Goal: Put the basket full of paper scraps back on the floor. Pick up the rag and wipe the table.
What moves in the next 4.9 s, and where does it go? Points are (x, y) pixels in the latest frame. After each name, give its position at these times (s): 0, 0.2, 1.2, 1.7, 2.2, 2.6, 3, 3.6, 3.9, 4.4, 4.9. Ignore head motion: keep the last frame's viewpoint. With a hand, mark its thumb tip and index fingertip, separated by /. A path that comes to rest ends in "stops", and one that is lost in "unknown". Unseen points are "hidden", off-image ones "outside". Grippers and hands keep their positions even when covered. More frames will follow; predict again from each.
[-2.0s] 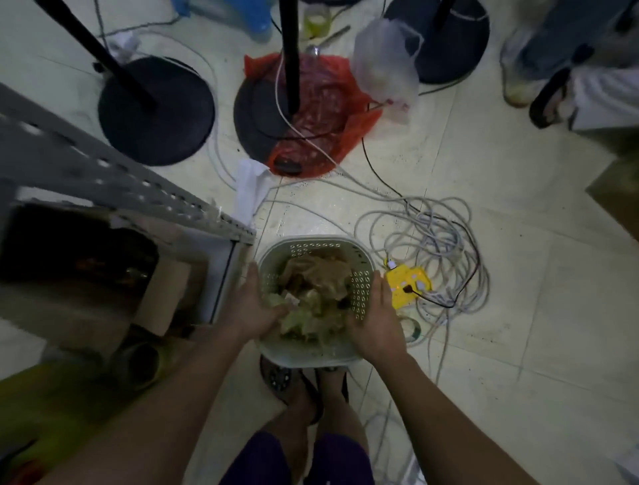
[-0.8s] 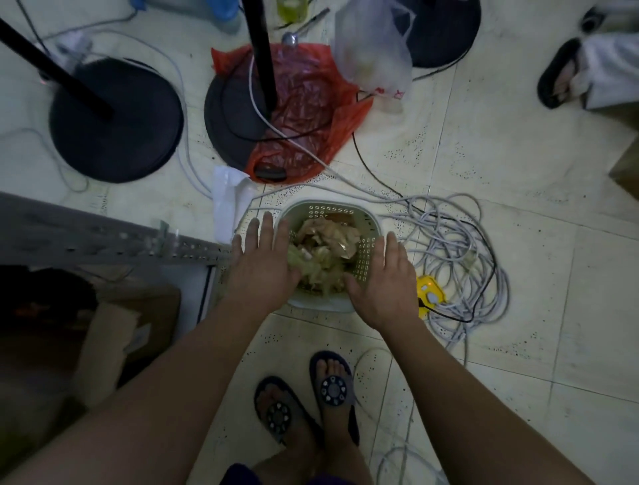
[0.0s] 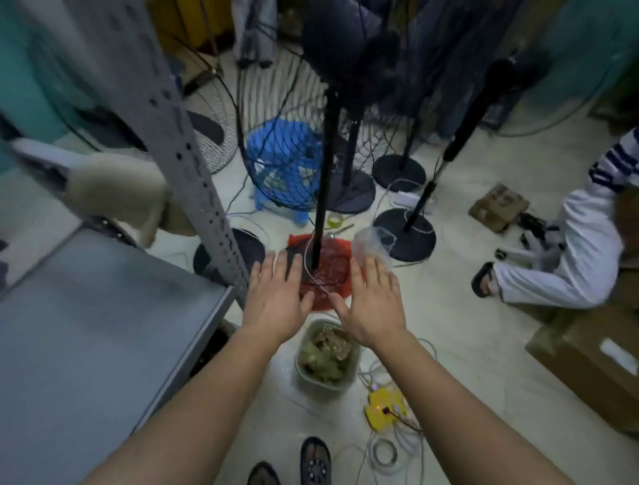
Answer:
beige cloth rag: (122, 192) (122, 192) (122, 192) (112, 187) (133, 315) (145, 340) (167, 322) (72, 261) (61, 273) (112, 317) (138, 377)
left hand: (312, 290)/(295, 252) (279, 287)/(257, 243) (55, 286)/(13, 250) (67, 272)/(25, 243) (56, 359)/(29, 338) (64, 394)/(62, 373) (84, 363)/(48, 355) (81, 365)/(50, 356) (73, 365)/(47, 354) (45, 402)/(23, 391) (44, 444)/(35, 424)
right hand: (333, 290)/(358, 258) (303, 285)/(330, 239) (139, 253)/(112, 183) (139, 201)/(110, 167) (120, 373)/(136, 322) (114, 357)/(112, 330) (144, 361)/(139, 310) (21, 285)/(37, 255) (7, 298)/(23, 268) (86, 348)/(80, 314) (109, 429)/(107, 377)

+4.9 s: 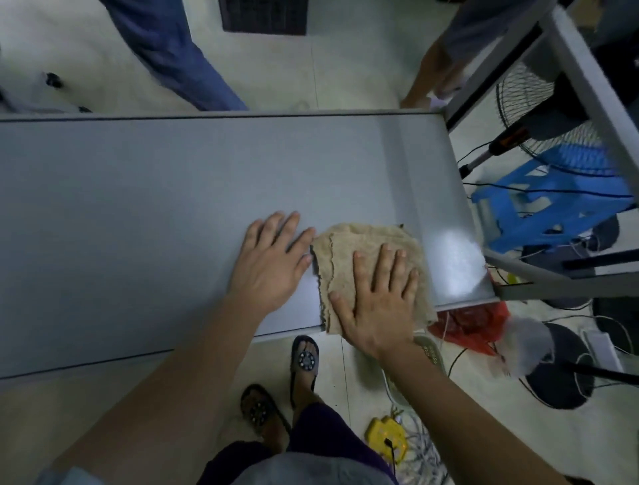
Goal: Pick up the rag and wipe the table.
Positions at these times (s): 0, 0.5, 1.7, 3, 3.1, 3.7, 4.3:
beige cloth rag: (372, 277) (348, 182) (322, 260) (260, 129) (256, 129) (240, 199) (230, 304)
left hand: (309, 257)/(306, 231) (301, 236)/(278, 197) (258, 251)/(253, 226) (205, 219)/(188, 184) (204, 219)/(187, 184) (181, 219)/(180, 194) (132, 281)/(138, 248)
right hand: (339, 294)/(363, 256) (316, 193)/(340, 162) (293, 276)/(315, 238) (221, 132)/(249, 105) (217, 131)/(244, 104) (218, 217)/(234, 183) (201, 311)/(236, 293)

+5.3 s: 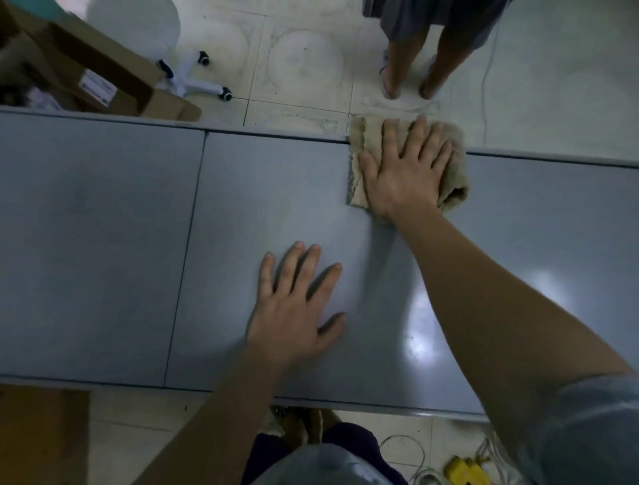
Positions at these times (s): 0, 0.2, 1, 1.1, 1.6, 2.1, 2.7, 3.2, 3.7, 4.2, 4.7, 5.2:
beige cloth rag: (407, 165) (401, 164) (376, 356) (362, 361) (356, 245) (358, 163) (321, 231) (298, 336) (262, 301) (266, 233) (262, 155) (245, 237)
left hand: (340, 313)/(330, 263) (334, 310)/(326, 262) (284, 324)/(284, 281) (275, 326)/(277, 282) (280, 273)/(269, 223) (279, 271)/(268, 219) (257, 250)/(257, 220) (211, 306)/(215, 255) (190, 273)/(198, 235) (194, 255)/(196, 214) (189, 250)/(194, 213) (178, 250)/(189, 220)
right hand: (367, 156)/(394, 127) (360, 156)/(384, 129) (334, 348)/(370, 312) (317, 355)/(355, 316) (313, 238)/(347, 206) (315, 150)/(346, 123) (280, 233)/(308, 200) (255, 332)/(294, 293) (221, 292)/(259, 259) (227, 223)/(256, 194) (220, 149)/(245, 123) (204, 261)/(228, 229)

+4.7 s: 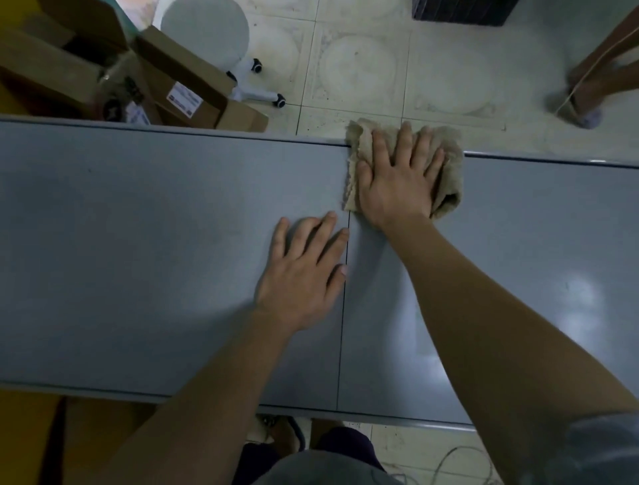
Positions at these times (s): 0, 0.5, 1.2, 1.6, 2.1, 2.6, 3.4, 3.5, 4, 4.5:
beige cloth rag: (404, 170) (399, 255) (307, 355) (319, 260) (321, 168) (293, 199) (207, 330) (205, 308) (215, 202) (203, 153)
left hand: (341, 267)/(339, 229) (332, 267)/(332, 236) (235, 326)/(238, 282) (242, 276)/(235, 241) (249, 273)/(243, 222) (233, 253)/(230, 215) (135, 275)/(147, 241) (139, 270)/(145, 235) (147, 238)/(142, 193) (146, 237)/(140, 194)
right hand: (365, 164)/(383, 137) (359, 278)/(370, 245) (258, 348)/(281, 306) (275, 250)/(300, 215) (278, 157)/(300, 127) (250, 201)/(270, 170) (163, 323)/(194, 287) (160, 298)/(192, 263) (170, 192)/(204, 164) (153, 144)/(180, 117)

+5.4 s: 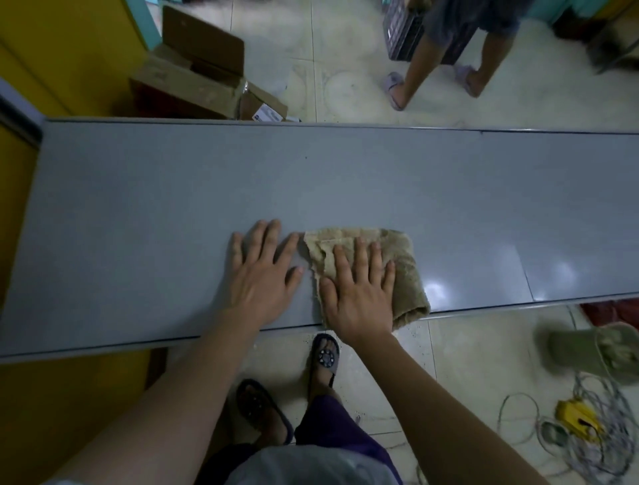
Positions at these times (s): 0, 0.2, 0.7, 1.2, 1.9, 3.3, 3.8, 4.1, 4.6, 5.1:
beige cloth rag: (366, 277) (346, 281) (323, 186) (305, 147) (299, 262) (211, 163) (196, 268) (178, 284) (179, 180) (113, 144)
left hand: (300, 267)/(291, 235) (280, 264)/(271, 237) (279, 220)/(261, 185) (279, 216)/(260, 184) (238, 248)/(231, 217) (159, 239)/(147, 209) (122, 268)/(113, 235) (96, 289)/(82, 257) (83, 275)/(53, 255) (79, 269)/(46, 249)
right hand: (328, 279)/(343, 249) (306, 285)/(322, 252) (288, 185)/(302, 159) (269, 143)/(282, 122) (260, 268)/(273, 235) (168, 168)/(184, 142) (154, 286)/(165, 247) (131, 307)/(144, 264) (133, 191)/(150, 161) (65, 157)/(78, 128)

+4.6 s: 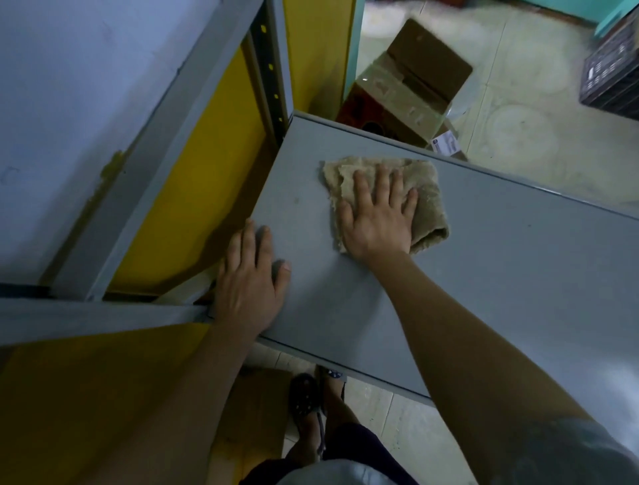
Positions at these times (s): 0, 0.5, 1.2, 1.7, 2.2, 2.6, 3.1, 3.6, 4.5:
beige cloth rag: (386, 204) (339, 151) (293, 250) (335, 281) (356, 165) (332, 158) (348, 272) (405, 336) outside
left hand: (283, 265)/(262, 235) (285, 260)/(260, 229) (253, 241)/(234, 219) (268, 254)/(256, 233) (294, 278)/(260, 237) (291, 276)/(257, 236) (278, 267)/(256, 234) (324, 289)/(310, 277) outside
right hand: (346, 203)/(363, 176) (301, 153)/(314, 127) (243, 290)/(248, 238) (295, 307)/(297, 268) (317, 168)/(330, 143) (297, 167)/(304, 139) (307, 285)/(321, 246) (367, 350)/(371, 320) outside

